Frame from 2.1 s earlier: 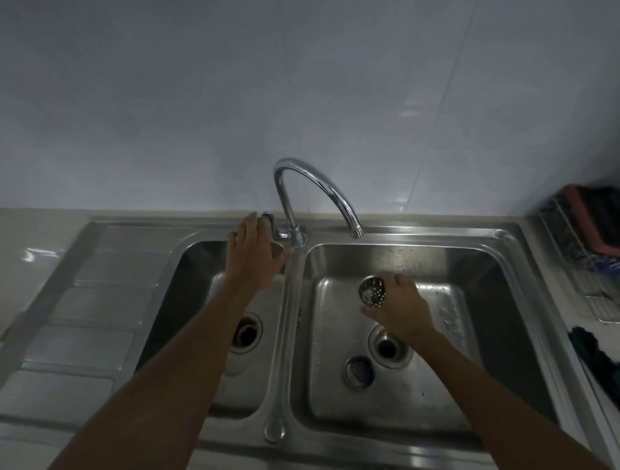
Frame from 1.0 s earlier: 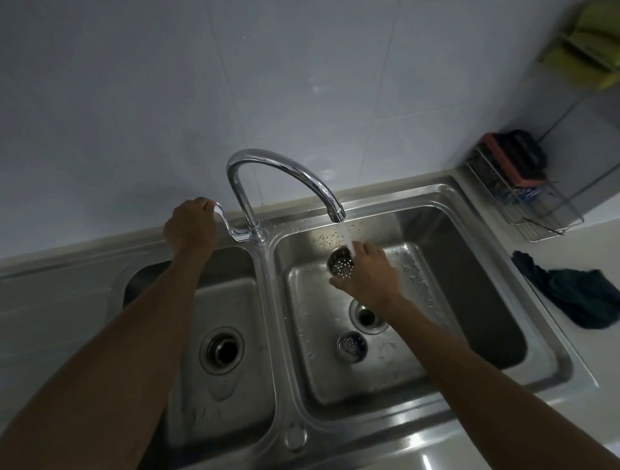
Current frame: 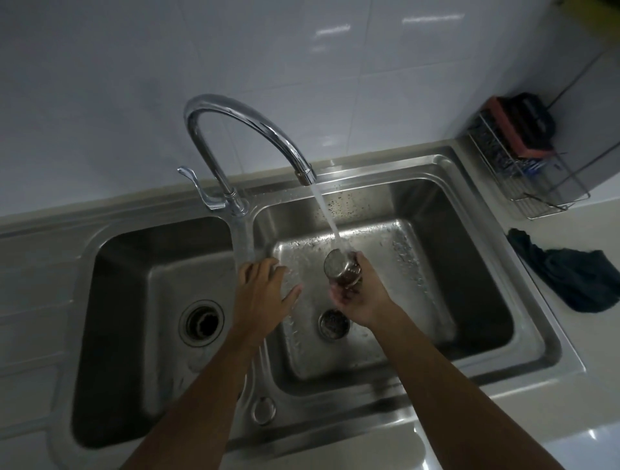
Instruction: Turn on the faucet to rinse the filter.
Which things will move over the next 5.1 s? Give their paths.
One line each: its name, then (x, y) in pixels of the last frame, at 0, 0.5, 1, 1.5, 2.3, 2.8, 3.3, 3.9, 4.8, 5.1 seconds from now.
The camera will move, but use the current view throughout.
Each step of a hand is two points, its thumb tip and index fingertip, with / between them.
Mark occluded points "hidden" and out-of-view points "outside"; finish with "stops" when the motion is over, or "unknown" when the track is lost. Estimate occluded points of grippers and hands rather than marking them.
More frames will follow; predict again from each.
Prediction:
metal sink filter basket: (342, 267) (339, 265) (340, 271) (360, 283) (369, 326) stops
metal sink filter basket: (333, 325) (333, 325) (333, 325) (333, 325) (333, 325) (328, 325) (350, 271) stops
left hand: (299, 287)/(285, 270) (297, 284)/(284, 270) (297, 284)/(284, 273) (296, 284)/(284, 274) (296, 283)/(282, 273) (298, 282)/(282, 267) (303, 283)/(283, 248) (304, 285)/(284, 254) stops
right hand: (352, 253)/(333, 274) (351, 252)/(329, 269) (325, 288)/(352, 259) (345, 293)/(372, 267) (367, 328)/(378, 307) (329, 342)/(325, 306) (342, 284)/(357, 261) (337, 290)/(353, 259) (336, 286)/(354, 253) (335, 286)/(355, 253)

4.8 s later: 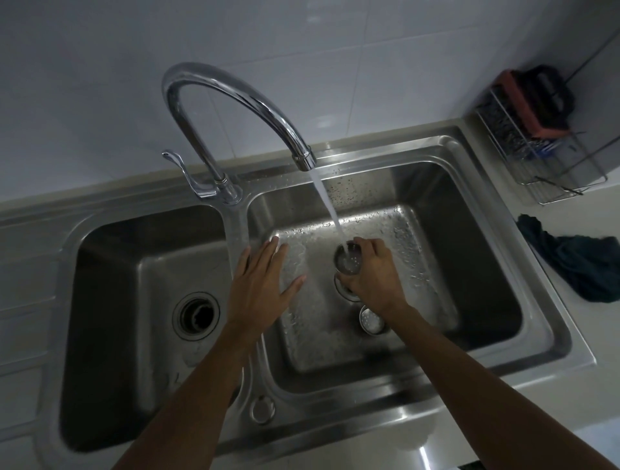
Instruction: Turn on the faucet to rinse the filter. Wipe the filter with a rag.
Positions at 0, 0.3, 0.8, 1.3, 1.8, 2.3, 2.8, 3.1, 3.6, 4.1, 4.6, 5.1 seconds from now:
metal sink filter basket: (349, 258) (349, 261) (340, 309) (357, 248) (344, 267) (324, 316) (330, 318) stops
dark teal rag: (576, 260) (576, 260) (576, 260) (576, 260) (576, 260) (576, 260) (576, 260) (576, 260) (576, 260) (576, 260) (576, 260) (568, 250)
chrome faucet lever: (185, 174) (185, 174) (185, 174) (185, 174) (185, 174) (185, 174) (185, 174) (181, 169) (194, 180) (195, 176) (195, 183) (195, 183)
left hand: (301, 275)/(281, 244) (301, 276)/(281, 245) (300, 275)/(281, 252) (301, 276)/(283, 252) (299, 278)/(282, 254) (299, 277)/(282, 253) (290, 264)/(273, 239) (214, 194)/(169, 160) (215, 202)/(174, 149) (226, 209)/(190, 171) (314, 276)/(289, 229) (551, 331)/(509, 278)
right hand: (337, 277)/(355, 242) (336, 277)/(356, 242) (337, 304)/(350, 287) (367, 240)/(343, 250) (338, 258)/(353, 258) (321, 340)/(329, 301) (333, 300)/(347, 271) (337, 274)/(346, 256) (346, 269)/(357, 256) (344, 274)/(356, 257) (389, 280)/(396, 258) (583, 271)/(593, 251)

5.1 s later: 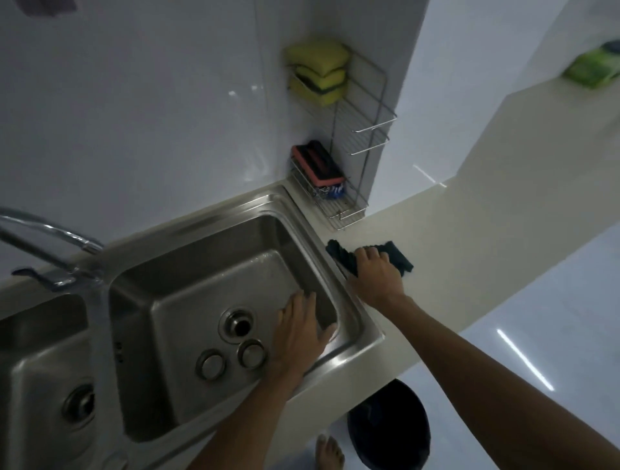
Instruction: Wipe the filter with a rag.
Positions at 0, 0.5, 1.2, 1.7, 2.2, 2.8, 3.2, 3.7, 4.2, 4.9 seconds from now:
metal sink filter basket: (211, 365) (211, 365) (215, 363) (161, 285) (163, 287) (166, 288) (179, 286) (181, 279) (186, 319) (192, 363)
dark teal rag: (373, 257) (333, 257) (241, 319) (195, 295) (167, 272) (202, 280) (204, 268) (213, 292) (207, 261) (254, 277)
left hand: (336, 321)/(311, 290) (329, 313)/(304, 290) (224, 375)/(212, 347) (153, 275)/(187, 281) (155, 279)/(175, 273) (181, 288)/(165, 284) (207, 300)/(176, 255) (205, 294)/(173, 252) (186, 275)/(171, 254) (198, 375)/(187, 352)
right hand: (351, 272)/(358, 256) (338, 258)/(342, 253) (230, 302)/(233, 305) (182, 297)/(186, 289) (157, 289)/(159, 265) (196, 271)/(193, 271) (195, 282)/(189, 283) (194, 280)/(183, 276) (191, 274)/(185, 272) (242, 265)/(244, 263)

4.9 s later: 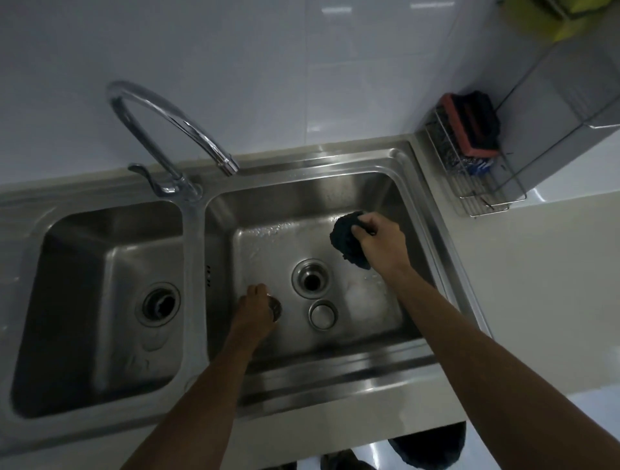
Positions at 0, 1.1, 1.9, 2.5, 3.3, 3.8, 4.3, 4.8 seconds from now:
metal sink filter basket: (323, 315) (334, 311) (314, 226) (292, 240) (328, 226) (334, 247) (340, 265) (424, 271)
metal sink filter basket: (272, 308) (267, 325) stops
dark teal rag: (349, 238) (375, 274) (337, 208) (338, 248) (341, 241) (346, 212) (413, 226) (538, 241)
left hand: (273, 320)/(265, 294) (337, 324)/(332, 294) (317, 204)/(340, 217) (311, 255)/(290, 231) (338, 245)/(321, 183) (340, 235)/(329, 189) (355, 279)/(330, 233) (434, 287)/(416, 244)
right hand: (357, 227)/(357, 225) (381, 261)/(382, 256) (332, 222)/(339, 199) (352, 228)/(353, 213) (330, 216)/(327, 213) (344, 226)/(336, 219) (436, 214)/(432, 208) (573, 240)/(565, 230)

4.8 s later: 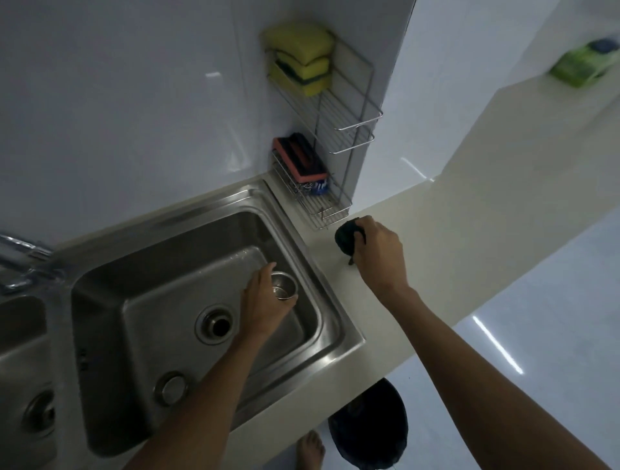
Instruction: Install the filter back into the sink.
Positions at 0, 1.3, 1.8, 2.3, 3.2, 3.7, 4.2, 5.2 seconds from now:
metal sink filter basket: (282, 287) (204, 320) (206, 323) (213, 325) stops
metal sink filter basket: (171, 389) (171, 389) (171, 389) (171, 389) (166, 375) (74, 349) outside (31, 415)
dark teal rag: (347, 238) (351, 271) (351, 271) (351, 271) (351, 271) (351, 271) hidden hidden
left hand: (298, 298)/(275, 266) (196, 358)/(167, 323) (157, 375)/(137, 343) (152, 373)/(137, 343) (135, 392)/(111, 362) (45, 427)/outside outside outside
right hand: (363, 231)/(359, 225) (196, 337)/(208, 305) (202, 337)/(208, 307) (212, 336)/(215, 314) (171, 394)/(163, 359) (81, 377)/(61, 332) outside (32, 441)/(35, 399)

